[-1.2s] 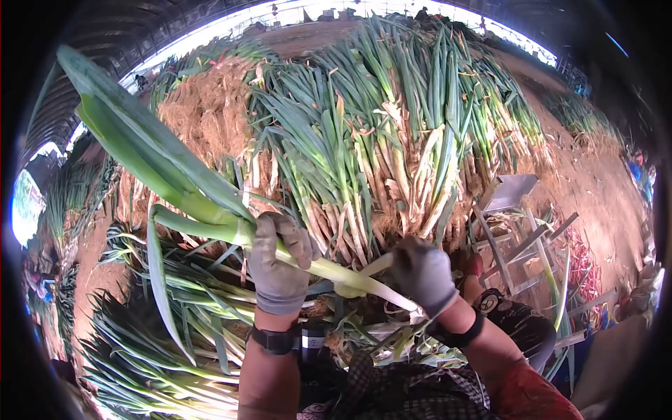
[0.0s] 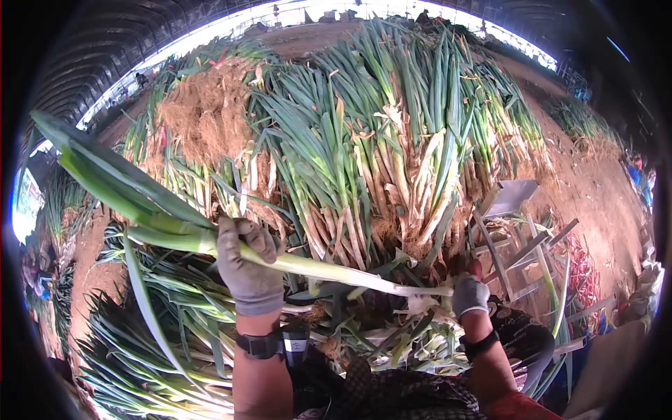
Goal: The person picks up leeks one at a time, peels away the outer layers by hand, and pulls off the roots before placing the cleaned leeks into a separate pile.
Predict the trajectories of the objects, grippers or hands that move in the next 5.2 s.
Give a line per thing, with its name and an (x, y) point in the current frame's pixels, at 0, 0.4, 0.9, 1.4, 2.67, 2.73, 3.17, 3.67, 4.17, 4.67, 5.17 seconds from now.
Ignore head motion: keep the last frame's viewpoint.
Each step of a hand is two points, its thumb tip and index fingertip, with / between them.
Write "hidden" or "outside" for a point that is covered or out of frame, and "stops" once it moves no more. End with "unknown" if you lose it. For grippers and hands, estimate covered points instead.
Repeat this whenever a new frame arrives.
leek with long white stalk: (226, 247) (235, 254) (241, 266) (245, 263) (206, 265) (224, 257) (617, 158) (636, 155) (548, 284) stops
leek with dry outer skin: hidden hidden hidden hidden hidden hidden hidden hidden (384, 189) (348, 202) (362, 178)
left hand: (228, 223)/(241, 230) (225, 244)/(262, 259) (212, 269)/(258, 294) (219, 254)/(257, 279) (170, 253)/(183, 246) (177, 252)/(191, 243) (383, 240)/(405, 233) (306, 213)/(329, 210) (268, 235)/(284, 226) (278, 226)/(295, 228) (278, 231)/(293, 233)
right hand: (456, 282)/(463, 278) (367, 297)/(361, 285) (364, 339)/(361, 333) (381, 314)/(376, 292) (456, 358)/(454, 335) (437, 352)/(430, 327) (633, 151)/(608, 140) (634, 164)/(637, 156) (558, 228)/(559, 228) (350, 245)/(355, 241) (367, 227)/(363, 231)

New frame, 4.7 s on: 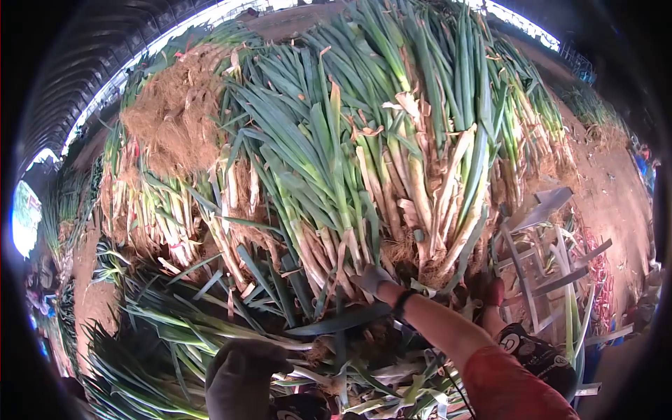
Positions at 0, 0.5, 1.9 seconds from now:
leek with dry outer skin: (351, 233) (377, 272) outside
left hand: (237, 357)/(265, 349) (237, 369)/(264, 356) outside/(405, 419)
right hand: (355, 278)/(361, 270) (380, 301)/(374, 302) outside

